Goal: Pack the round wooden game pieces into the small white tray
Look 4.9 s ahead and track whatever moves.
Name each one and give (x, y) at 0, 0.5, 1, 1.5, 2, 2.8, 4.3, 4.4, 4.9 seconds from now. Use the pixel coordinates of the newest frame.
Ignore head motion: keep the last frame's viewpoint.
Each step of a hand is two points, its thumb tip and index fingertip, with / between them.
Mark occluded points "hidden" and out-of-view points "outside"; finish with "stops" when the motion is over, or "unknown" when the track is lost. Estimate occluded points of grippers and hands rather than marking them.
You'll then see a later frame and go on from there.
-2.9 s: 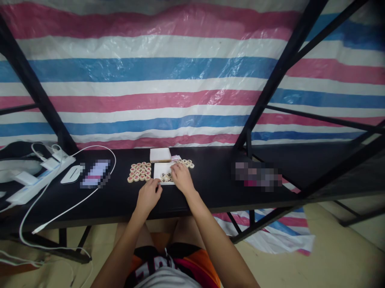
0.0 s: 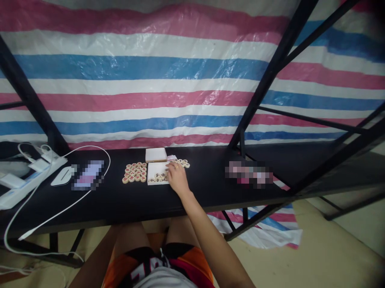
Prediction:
round wooden game piece: (188, 166) (187, 166) (164, 169) hidden hidden (161, 175) hidden hidden hidden
round wooden game piece: hidden (174, 166) (174, 166) (174, 166) (174, 166) (174, 167) (161, 172) stops
right hand: (170, 171)/(165, 167) (188, 170)/(186, 166) (166, 169)/(164, 167) (152, 178)/(151, 177) (154, 177)/(153, 179) (177, 173)/(171, 166) (162, 173)/(160, 172) stops

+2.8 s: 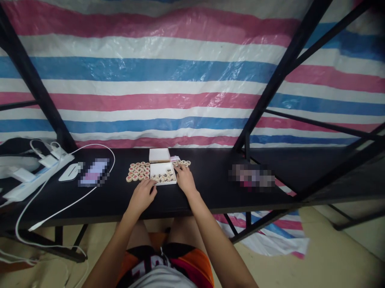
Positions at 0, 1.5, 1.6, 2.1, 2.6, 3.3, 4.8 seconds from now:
round wooden game piece: (186, 166) (186, 166) (186, 166) (186, 166) (186, 166) (186, 166) (161, 172)
round wooden game piece: (177, 167) (165, 172) (165, 172) (165, 172) (161, 174) (161, 175) hidden
right hand: (180, 174)/(175, 166) (166, 173)/(164, 172) (166, 173)/(163, 172) (165, 172)/(163, 172) (162, 173)/(162, 175) (186, 171)/(184, 166) (179, 171)/(176, 165)

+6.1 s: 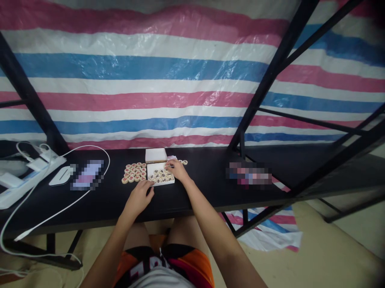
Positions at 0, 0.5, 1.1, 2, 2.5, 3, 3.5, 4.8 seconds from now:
round wooden game piece: (185, 162) (185, 162) (185, 162) (185, 162) (185, 162) (185, 162) (185, 162) (158, 167)
round wooden game piece: (180, 161) (180, 161) (179, 161) (182, 162) (162, 167) (161, 167) (163, 167) hidden
right hand: (166, 167)/(165, 166) (168, 167)/(165, 167) (177, 167)/(176, 160) (181, 163)/(181, 160) (163, 168)/(160, 168) (162, 168)/(160, 168) (164, 166)/(162, 167) (156, 169)/(157, 167)

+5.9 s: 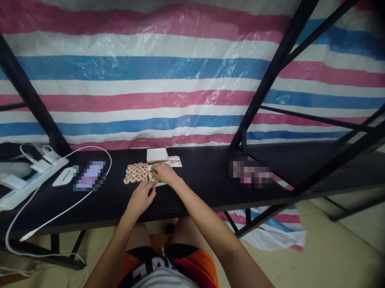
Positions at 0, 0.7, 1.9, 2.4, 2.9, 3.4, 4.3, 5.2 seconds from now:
right hand: (153, 172)/(153, 172) (176, 160)/(173, 156) (157, 172)/(154, 173) (158, 168)/(154, 168) (157, 168)/(155, 169) (171, 163)/(164, 158) (174, 164)/(173, 162) (151, 167)/(151, 168)

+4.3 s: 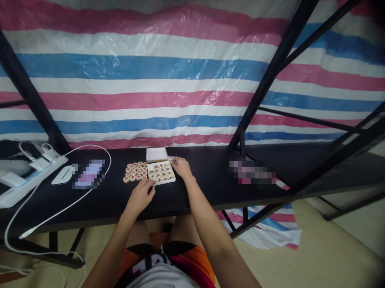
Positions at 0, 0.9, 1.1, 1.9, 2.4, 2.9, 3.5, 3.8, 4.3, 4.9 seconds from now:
folded white paper game board with red lines: (170, 159) (170, 159) (170, 159) (178, 161) (177, 162) (178, 165) (180, 165) (183, 159) (170, 183) (167, 184)
left hand: (153, 187)/(156, 184) (153, 187)/(156, 184) (153, 187)/(157, 184) (153, 187)/(156, 184) (153, 187)/(156, 184) (153, 187)/(156, 184) (153, 187)/(156, 184) (153, 186)/(156, 182) (161, 187)/(162, 190) (157, 185)/(159, 187)
right hand: (173, 163)/(172, 162) (151, 167)/(150, 167) (164, 160)/(163, 159) (174, 164)/(180, 157) (174, 164)/(179, 159) (177, 163)/(183, 157) (181, 163)/(180, 158) (184, 157)/(182, 156) (166, 178)/(166, 176) (164, 181)/(166, 170)

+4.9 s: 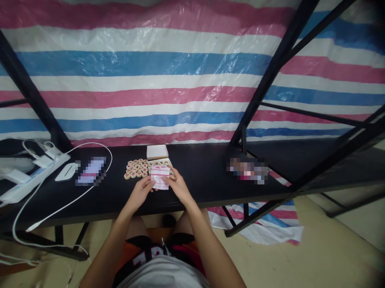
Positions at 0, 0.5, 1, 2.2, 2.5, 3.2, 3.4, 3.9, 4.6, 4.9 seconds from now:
left hand: (157, 181)/(159, 183) (156, 180)/(155, 185) (153, 182)/(160, 183) (159, 184)/(162, 179) (157, 182)/(160, 178) (161, 190)/(166, 186) (156, 184)/(157, 177) (156, 181)/(155, 185) (150, 179)/(147, 174) (153, 181)/(151, 174)
right hand: (164, 178)/(166, 167) (167, 178)/(165, 178) (168, 181)/(166, 181) (164, 180)/(165, 175) (165, 180)/(168, 170) (160, 186)/(159, 180) (164, 180)/(161, 176) (165, 179)/(164, 176) (168, 181)/(162, 179) (170, 184)/(162, 179)

